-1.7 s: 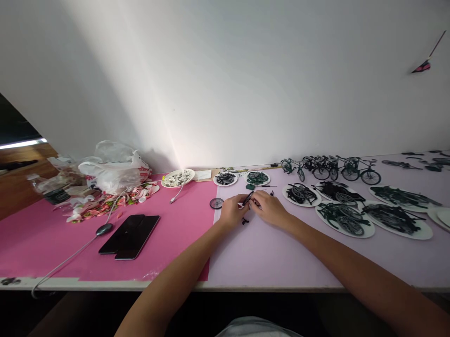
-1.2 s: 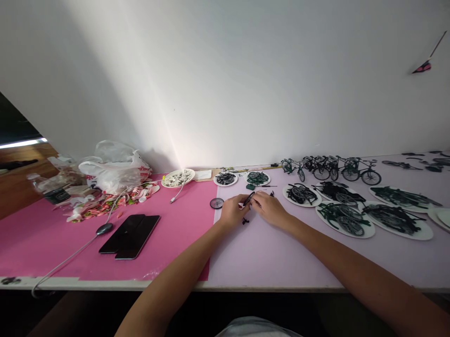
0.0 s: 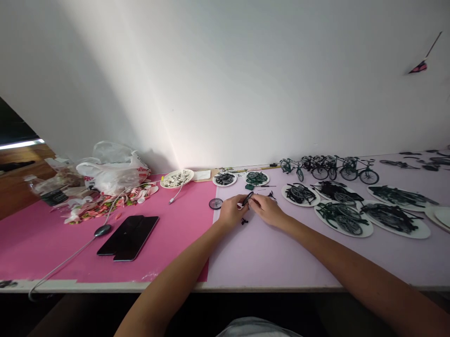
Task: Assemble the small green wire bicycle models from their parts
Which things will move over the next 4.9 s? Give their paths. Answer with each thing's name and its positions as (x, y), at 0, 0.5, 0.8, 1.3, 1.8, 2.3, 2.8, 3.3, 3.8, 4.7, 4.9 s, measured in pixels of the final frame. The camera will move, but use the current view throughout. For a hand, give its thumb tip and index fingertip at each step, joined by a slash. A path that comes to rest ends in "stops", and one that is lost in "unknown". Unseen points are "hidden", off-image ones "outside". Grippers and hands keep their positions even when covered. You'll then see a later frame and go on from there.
left hand: (247, 205)/(250, 200) (247, 205)/(250, 200) (247, 205)/(251, 200) (247, 205)/(251, 200) (246, 205)/(251, 200) (247, 205)/(251, 199) (246, 204)/(250, 198) (247, 205)/(251, 198) (247, 203)/(250, 196) (245, 203)/(246, 190) (245, 203)/(247, 191)

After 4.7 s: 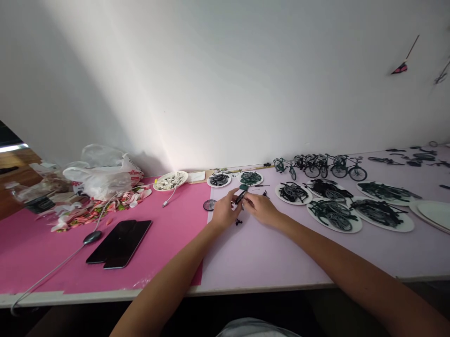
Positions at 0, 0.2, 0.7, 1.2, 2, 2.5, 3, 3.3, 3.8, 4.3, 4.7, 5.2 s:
right hand: (244, 201)/(246, 206) (245, 200)/(245, 202) (246, 200)/(248, 205) (246, 199)/(247, 205) (246, 196)/(248, 203) (246, 198)/(248, 204) (247, 196)/(251, 205) (246, 195)/(250, 205) (247, 197)/(248, 202) (246, 195)/(249, 203) (246, 196)/(247, 198) (247, 195)/(244, 196)

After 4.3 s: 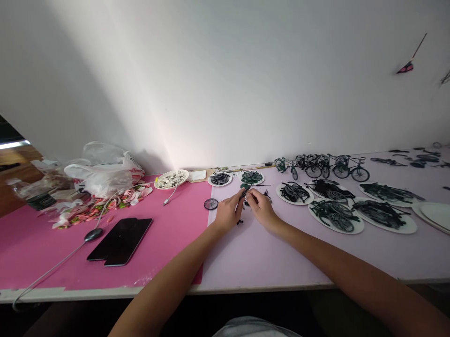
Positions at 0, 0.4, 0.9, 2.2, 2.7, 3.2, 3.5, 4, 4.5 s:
model bicycle frame with wheel: (243, 198) (241, 197) (240, 196) (241, 196) (242, 197) (242, 197) (239, 198) (239, 204) (239, 208)
left hand: (242, 200)/(244, 189) (241, 199)/(242, 187) (241, 199)/(240, 187) (243, 204)/(244, 191) (242, 204)/(242, 188) (243, 203)/(243, 189) (243, 199)/(243, 196) (241, 194)/(244, 194) (241, 200)/(244, 199)
right hand: (247, 195)/(250, 203) (247, 196)/(247, 198) (247, 194)/(244, 195) (248, 195)/(245, 194) (247, 195)/(245, 195) (247, 193)/(246, 196) (246, 197)/(244, 197) (245, 195)/(247, 194) (244, 196)/(249, 207)

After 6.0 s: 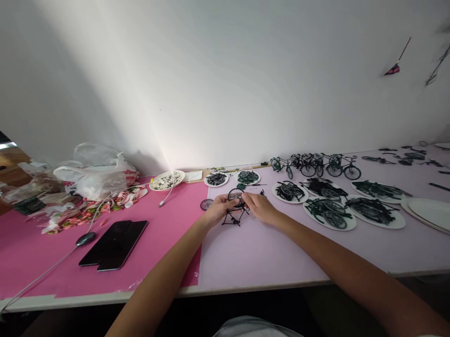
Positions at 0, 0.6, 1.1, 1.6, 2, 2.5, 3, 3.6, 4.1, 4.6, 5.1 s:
model bicycle frame with wheel: (235, 206) (214, 200) (207, 198) (208, 201) (213, 203) (215, 204) (207, 206) stops
model bicycle fork and handlebar: (262, 193) (262, 193) (262, 193) (249, 201) (247, 203) (246, 203) (249, 202) (246, 204) stops
left hand: (241, 201)/(243, 198) (220, 187)/(219, 188) (210, 184)/(209, 186) (214, 192)/(208, 189) (217, 194)/(210, 186) (217, 198)/(215, 194) (230, 204)/(236, 204) (230, 206)/(236, 205) (236, 206)/(237, 208) (232, 205)/(233, 206) (228, 206)/(231, 204)
right hand: (242, 195)/(247, 206) (258, 188)/(258, 192) (267, 192)/(263, 191) (256, 197)/(252, 198) (251, 204)/(248, 200) (253, 203)/(249, 200) (255, 194)/(250, 194) (253, 200)/(245, 202) stops

